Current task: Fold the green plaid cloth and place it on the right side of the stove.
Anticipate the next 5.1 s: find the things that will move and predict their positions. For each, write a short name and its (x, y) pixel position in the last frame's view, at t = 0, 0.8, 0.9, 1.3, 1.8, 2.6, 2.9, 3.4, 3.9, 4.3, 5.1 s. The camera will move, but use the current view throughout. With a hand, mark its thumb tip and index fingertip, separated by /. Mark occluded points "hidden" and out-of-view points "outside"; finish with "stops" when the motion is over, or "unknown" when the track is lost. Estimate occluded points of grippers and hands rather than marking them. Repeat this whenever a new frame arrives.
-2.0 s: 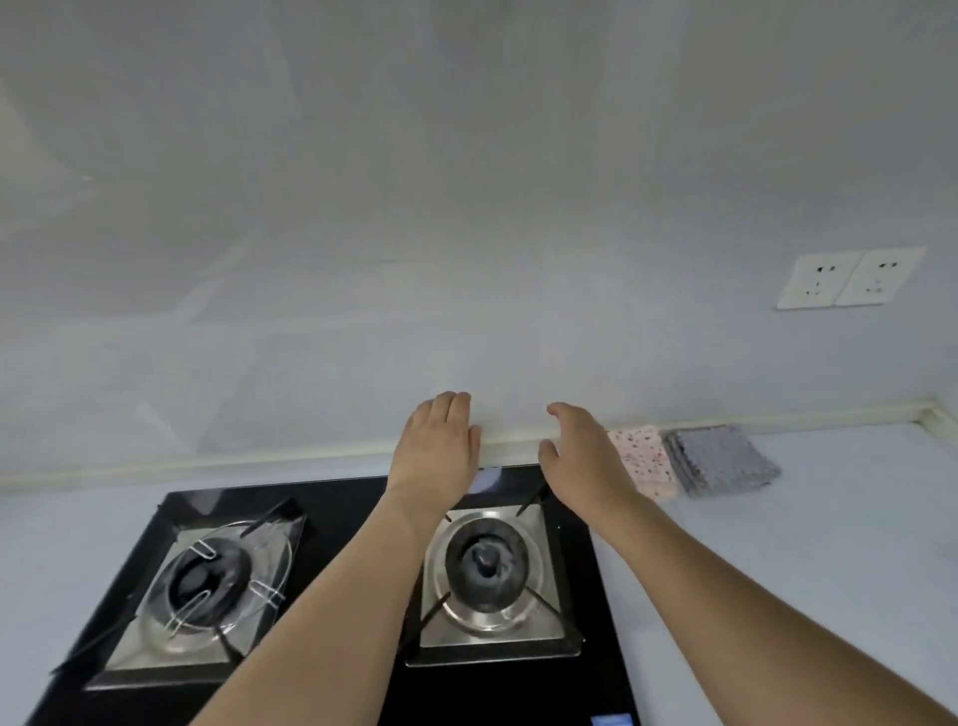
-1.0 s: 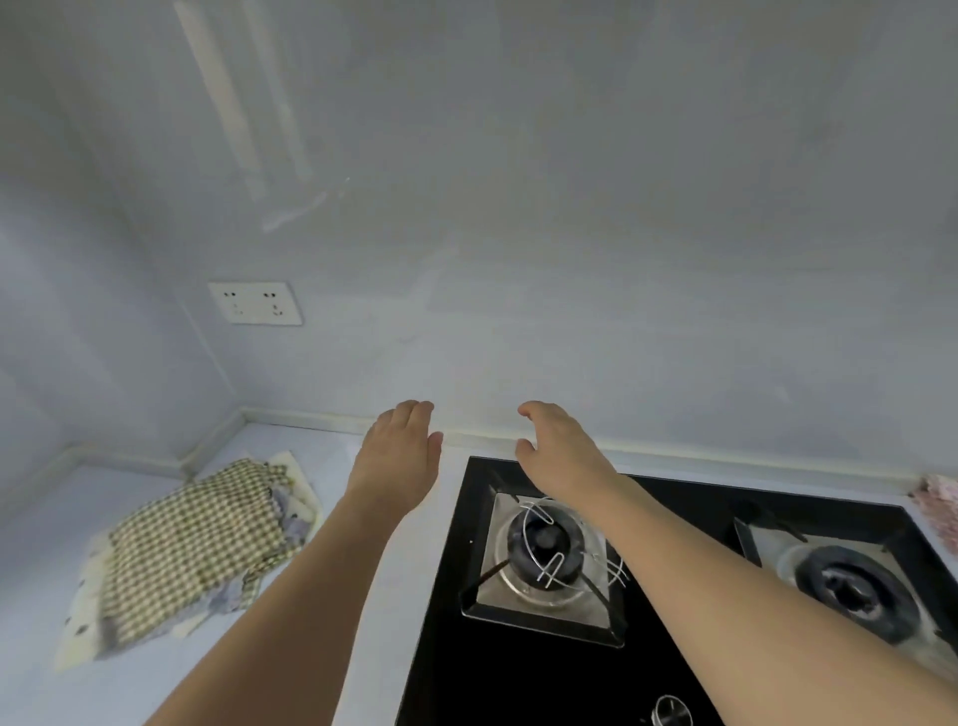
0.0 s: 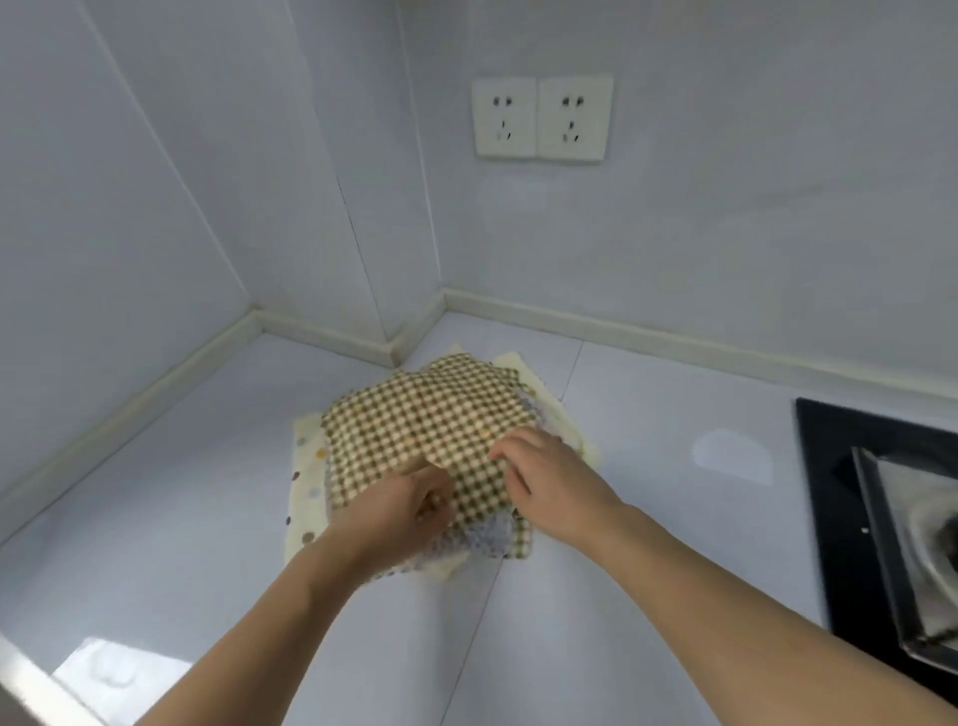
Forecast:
green plaid cloth: (427, 430) (430, 423) (427, 420) (446, 417) (554, 517) (627, 606) (614, 640) (624, 670) (626, 692) outside (596, 606)
left hand: (447, 505)/(452, 500) (445, 512)/(444, 512) (439, 501)/(435, 501) (423, 492)/(427, 483) (336, 544)/(363, 531) (514, 580)/(535, 590) outside outside outside outside (508, 671)/(508, 664)
right hand: (506, 463)/(487, 451) (495, 514)/(490, 484) (494, 506)/(489, 477) (536, 467)/(519, 456) (762, 631)/(724, 596) (794, 643)/(743, 616) outside outside outside outside (590, 628)/(637, 571)

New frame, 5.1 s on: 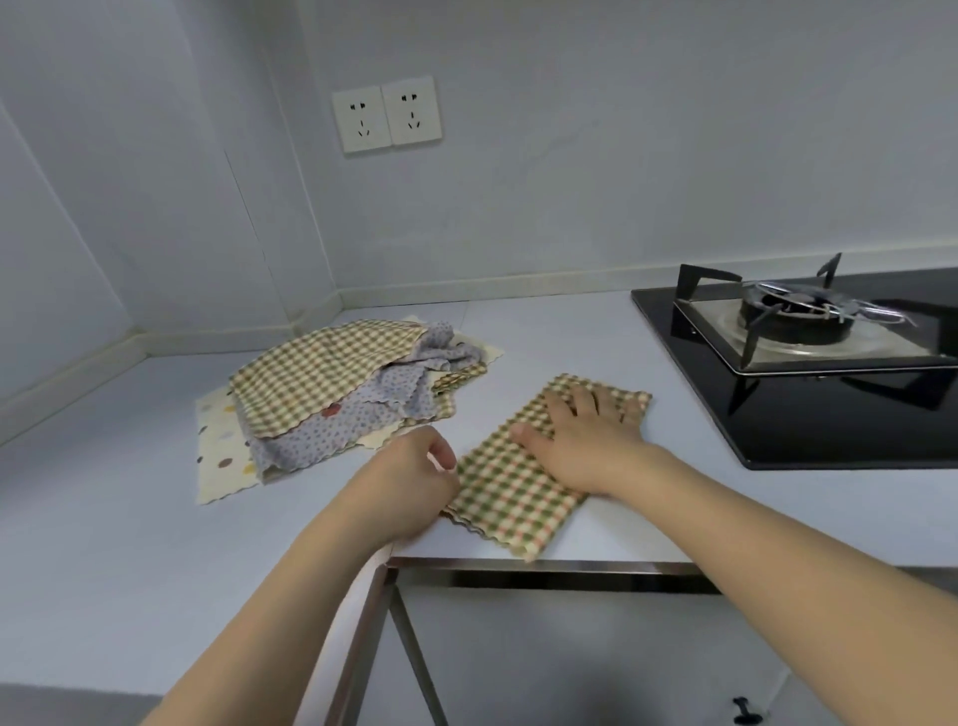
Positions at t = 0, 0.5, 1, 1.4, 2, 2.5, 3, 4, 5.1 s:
green plaid cloth: (531, 461) (536, 452) (549, 470) (540, 451) (561, 464) (570, 423) (573, 398) (641, 256) outside
left hand: (456, 470)/(453, 464) (437, 503)/(473, 486) (481, 536)/(478, 529) (523, 385)/(526, 400) (558, 403)/(533, 408) (542, 359)/(549, 382) (534, 324)/(537, 363) (619, 74)/(620, 107) outside
right hand: (519, 422)/(548, 389) (528, 514)/(547, 439) (585, 526)/(612, 557) (616, 426)/(643, 447) (623, 424)/(626, 418) (639, 353)/(645, 328) (678, 321)/(670, 359) (734, 64)/(714, 107) outside

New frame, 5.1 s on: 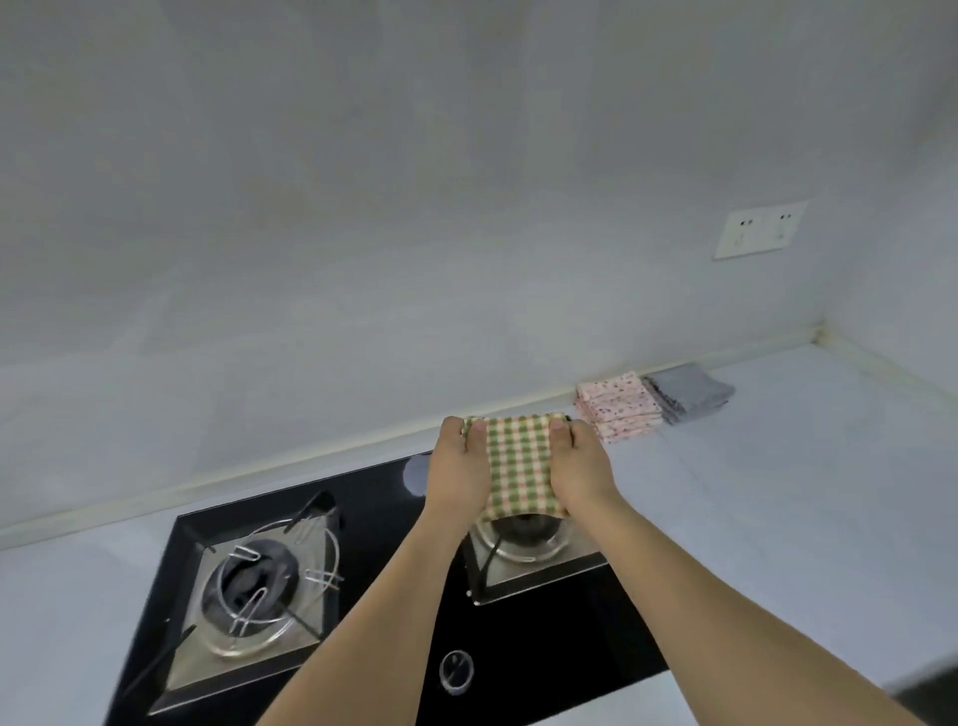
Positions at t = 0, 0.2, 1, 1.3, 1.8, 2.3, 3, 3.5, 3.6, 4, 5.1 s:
green plaid cloth: (519, 466) (572, 451) (734, 377) (726, 389) (731, 390) (739, 378) (739, 378) hidden hidden hidden hidden
left hand: (477, 417)/(477, 443) (548, 401)/(550, 423) (736, 325)/(744, 335) (728, 342)/(737, 347) (734, 332)/(728, 336) (703, 360)/(686, 352) (427, 486)/(411, 461) (97, 583)/(99, 552) (40, 608)/(43, 572) outside outside
right hand: (562, 415)/(548, 438) (625, 389)/(614, 416) (801, 319)/(787, 333) (779, 337)/(774, 351) (784, 346)/(785, 350) (752, 370)/(743, 355) (487, 460)/(476, 427) (190, 554)/(194, 507) (143, 569)/(150, 519) outside outside

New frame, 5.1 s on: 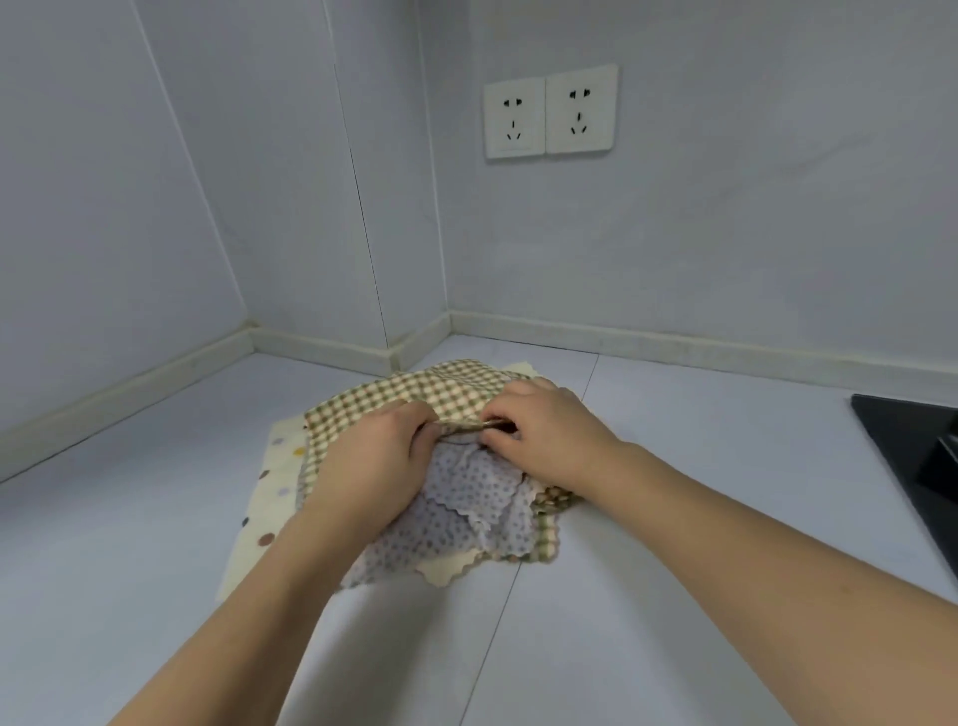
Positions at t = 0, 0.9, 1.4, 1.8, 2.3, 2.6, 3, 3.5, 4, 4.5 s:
green plaid cloth: (427, 395) hidden (804, 704) (737, 669) outside outside outside outside outside outside

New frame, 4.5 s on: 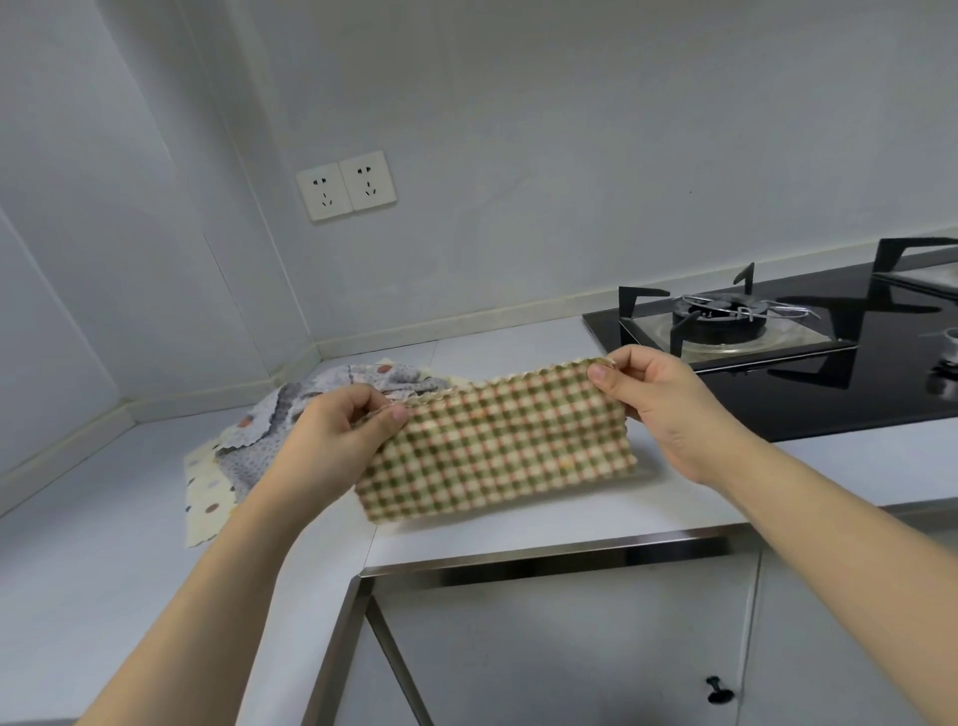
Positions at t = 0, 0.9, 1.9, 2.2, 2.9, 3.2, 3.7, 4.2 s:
green plaid cloth: (498, 440) (493, 462) (484, 464) (491, 467) (491, 459) stops
left hand: (407, 404)/(395, 428) (424, 446)/(419, 471) (443, 432)/(428, 463) (473, 426)/(445, 449) (463, 426)/(438, 448) (445, 433)/(420, 448) (434, 402)/(437, 411) (468, 443)/(472, 423)
right hand: (589, 370)/(588, 377) (564, 390)/(554, 376) (513, 410)/(520, 409) (509, 416)/(525, 389) (515, 409)/(518, 396) (468, 472)/(511, 414) (453, 522)/(493, 437) (517, 443)/(552, 404)

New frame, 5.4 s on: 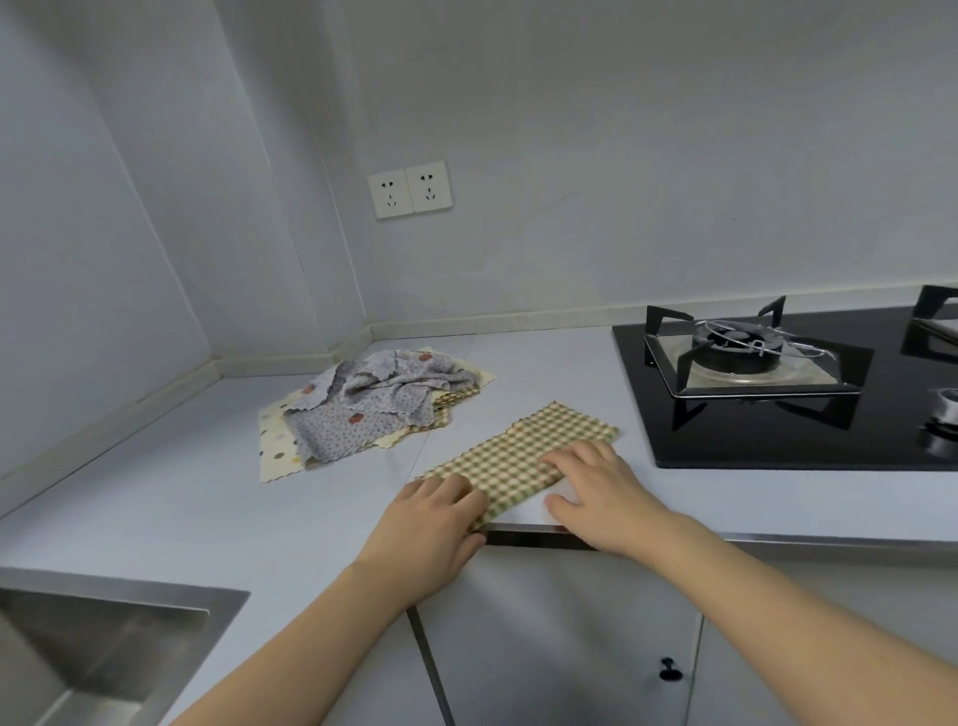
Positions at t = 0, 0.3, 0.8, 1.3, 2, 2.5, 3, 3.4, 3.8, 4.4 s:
green plaid cloth: (516, 458) (516, 456) (521, 464) (518, 467) (542, 459) (546, 461) (547, 459) (525, 415) (555, 439) (540, 464)
left hand: (485, 538)/(477, 517) (474, 510)/(466, 522) (465, 559)/(474, 499) (443, 504)/(446, 502) (531, 411)/(524, 425) (524, 411)/(505, 429) (527, 456)/(497, 455) (516, 405)/(500, 402) (550, 477)/(535, 468) (511, 440)/(504, 434)
right hand: (548, 490)/(537, 449) (598, 469)/(573, 439) (516, 548)/(523, 493) (509, 512)/(526, 527) (578, 412)/(589, 432) (588, 423)/(589, 432) (561, 436)/(562, 436) (535, 387)/(520, 377) (583, 406)/(568, 411) (575, 449)/(583, 443)

